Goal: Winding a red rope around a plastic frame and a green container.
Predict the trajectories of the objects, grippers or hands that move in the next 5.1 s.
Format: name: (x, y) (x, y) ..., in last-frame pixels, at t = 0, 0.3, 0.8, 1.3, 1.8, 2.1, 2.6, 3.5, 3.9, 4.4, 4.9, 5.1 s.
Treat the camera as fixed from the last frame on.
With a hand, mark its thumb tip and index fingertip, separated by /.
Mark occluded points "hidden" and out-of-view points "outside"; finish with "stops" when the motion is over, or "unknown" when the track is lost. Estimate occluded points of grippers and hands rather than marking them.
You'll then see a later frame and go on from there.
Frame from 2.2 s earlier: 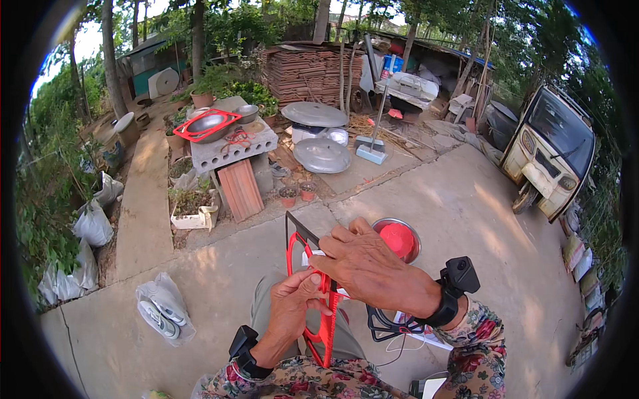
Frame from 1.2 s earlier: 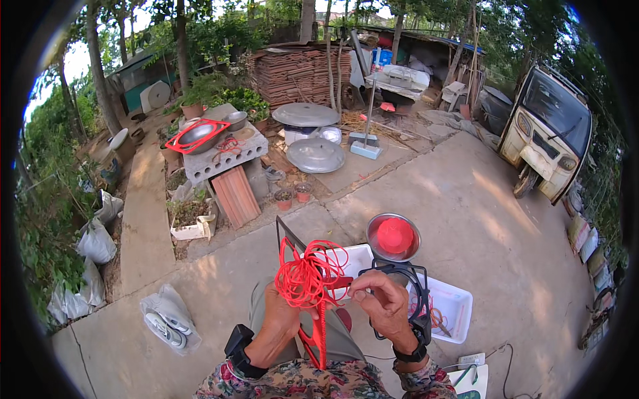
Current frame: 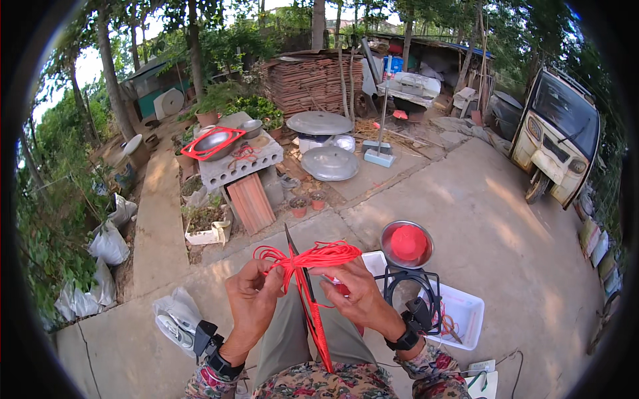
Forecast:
red rope bundle: (305, 259) (304, 255) (305, 265) (326, 275) (457, 275) (393, 292) (340, 356) (325, 357) (341, 349) (476, 251) (336, 298) (315, 266)
left hand: (282, 267)/(284, 272) (298, 279)/(304, 285) (309, 283)/(313, 288) (318, 286)/(322, 288) (336, 310)/(342, 299) (349, 310)/(354, 295) (350, 311)/(344, 287) (319, 310)/(315, 304) (300, 288)/(302, 291) (286, 286)/(295, 295) (280, 271)/(292, 278) (279, 276)/(287, 279)
right hand: (333, 283)/(317, 262) (328, 281)/(317, 265) (340, 280)/(323, 275) (347, 279)/(337, 264) (459, 284)/(440, 290) (387, 309)/(387, 294) (339, 374)/(330, 355) (338, 373)/(331, 346) (356, 353)/(349, 336) (504, 231)/(496, 223) (342, 308)/(346, 301) (323, 281)/(329, 267)

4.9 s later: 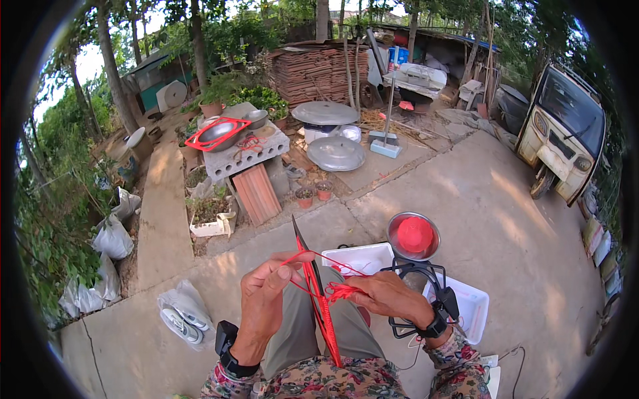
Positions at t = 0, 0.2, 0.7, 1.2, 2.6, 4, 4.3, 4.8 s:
red rope bundle: (341, 292) (319, 260) (301, 270) (293, 270) (369, 286) (314, 249) (318, 251) (310, 261)
left hand: (286, 268)/(298, 275) (283, 273)/(292, 275) (282, 274)/(290, 279) (266, 279)/(278, 279) (337, 287)/(346, 282) (304, 260)/(305, 251) (312, 274)/(315, 270) (322, 284)/(328, 280)
right hand: (348, 303)/(352, 295) (328, 275)/(333, 261) (309, 279)/(312, 264) (309, 279)/(308, 264) (361, 301)/(356, 301) (328, 250)/(320, 223) (355, 269)/(353, 258) (343, 276)/(329, 265)

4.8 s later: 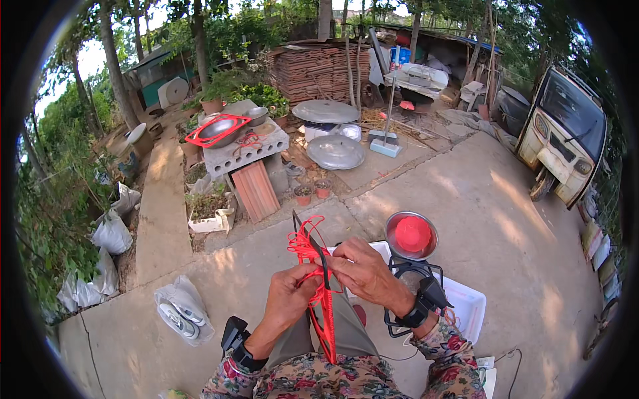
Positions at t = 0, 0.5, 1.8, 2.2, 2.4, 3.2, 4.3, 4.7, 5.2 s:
red rope bundle: (309, 254) (407, 232) (432, 328) (441, 297) (441, 303) (239, 395) (336, 293) (311, 271) (306, 276)
left hand: (319, 278)/(326, 274) (322, 289)/(325, 277) (318, 301)/(309, 267) (331, 280)/(314, 249) (333, 283)/(319, 252) (338, 305)/(331, 283) (295, 266)/(300, 267) (297, 278)/(302, 281) (281, 282)/(287, 283)
right hand: (341, 271)/(327, 260) (399, 240)/(391, 237) (414, 336)/(412, 341) (418, 308)/(423, 316) (419, 314)/(420, 324) outside (359, 285)/(355, 274) (320, 272)/(316, 255) (321, 289)/(316, 273)

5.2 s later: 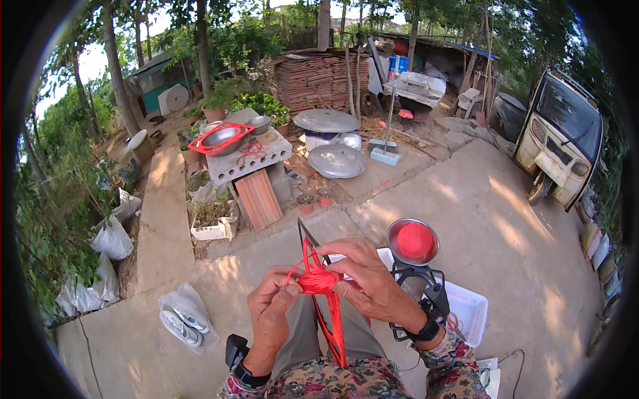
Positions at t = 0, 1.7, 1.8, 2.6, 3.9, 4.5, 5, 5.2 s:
red rope bundle: (318, 280) (434, 260) (427, 246) (320, 249) (387, 319) (305, 361) (355, 281) (320, 265)
left hand: (294, 287)/(300, 288) (322, 288)/(306, 265) (315, 285)/(300, 262) (316, 263)/(318, 262) (343, 301)/(333, 278) (324, 287)/(316, 276) (302, 270)/(309, 268) (304, 268)/(308, 260)
right hand: (333, 292)/(327, 276) (432, 282)/(441, 267) (430, 267)/(437, 254) (350, 272)/(344, 262) (386, 342)/(383, 328) (329, 368)/(322, 341) (357, 279)/(355, 272) (337, 269)/(341, 263)

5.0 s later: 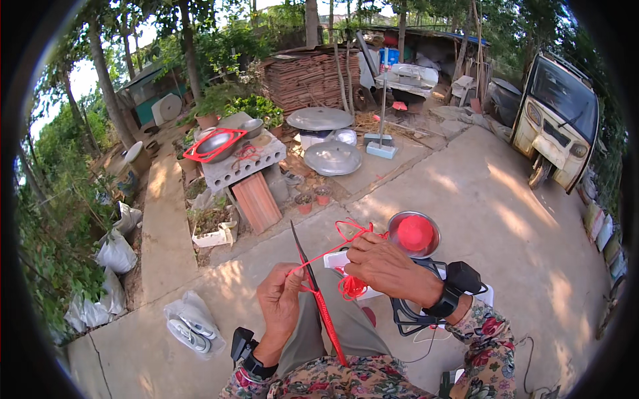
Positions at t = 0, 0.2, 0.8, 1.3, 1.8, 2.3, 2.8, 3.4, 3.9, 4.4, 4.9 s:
red rope bundle: (353, 279) (317, 265) (286, 293) (412, 244) (440, 301) (435, 244) (303, 257) (372, 243) (374, 274) (371, 278) (339, 234)
black plastic frame partly wrapped in red rope: (316, 294) (316, 294) (316, 294) (316, 294) (317, 294) (318, 295) (313, 296) (323, 291) (336, 291) (337, 290) (327, 292)
left hand: (299, 271)/(306, 269) (300, 269)/(305, 261) (268, 284)/(281, 281) (292, 283)/(309, 277) (325, 276)/(346, 273) (333, 284)/(346, 285) (292, 275)/(276, 255) (334, 290)/(338, 278) (336, 289)/(344, 281) (335, 288)/(339, 281) (303, 278)/(297, 261)
right hand: (355, 277)/(352, 270) (335, 268)/(338, 262) (303, 289)/(292, 272) (408, 256)/(392, 263) (446, 322)/(431, 327) (426, 264)/(420, 259) (329, 244)/(318, 234) (364, 257)/(363, 251) (360, 292)/(352, 288) (354, 296)/(347, 291) (359, 258)/(357, 239)

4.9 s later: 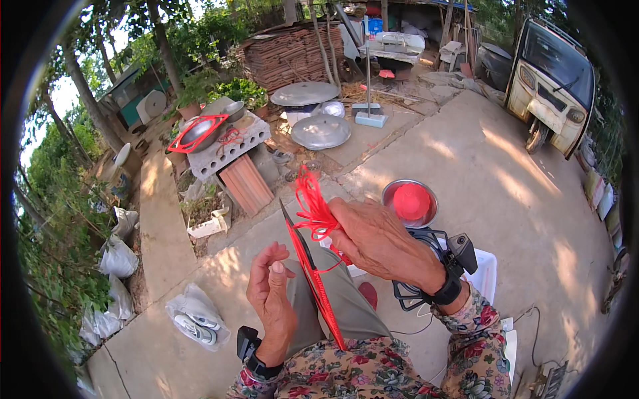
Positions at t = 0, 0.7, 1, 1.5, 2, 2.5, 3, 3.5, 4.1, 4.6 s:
red rope bundle: (318, 211) (299, 233) (295, 238) (374, 213) (383, 268) (321, 307) (436, 255) (383, 235) (400, 247) (404, 229)
black plastic frame partly wrapped in red rope: (312, 276) (312, 276) (312, 276) (313, 271) (319, 272) (312, 266) (320, 268) (320, 264) (331, 266) (334, 267)
left hand: (281, 263)/(276, 244) (296, 250)/(299, 246) (312, 260)/(317, 255) (325, 276)/(324, 260) (353, 280)/(351, 261) (349, 283)/(336, 257) (348, 273)/(354, 258) (342, 273)/(341, 260) (358, 275)/(372, 290) (372, 269)/(386, 279)
right hand: (342, 237)/(338, 216) (330, 243)/(323, 226) (331, 255)/(315, 245) (382, 226)/(373, 212) (385, 280)/(382, 263) (329, 323)/(326, 309) (435, 257)/(425, 265) (366, 249)/(372, 250) (382, 262)/(387, 263) (388, 245)/(392, 235)

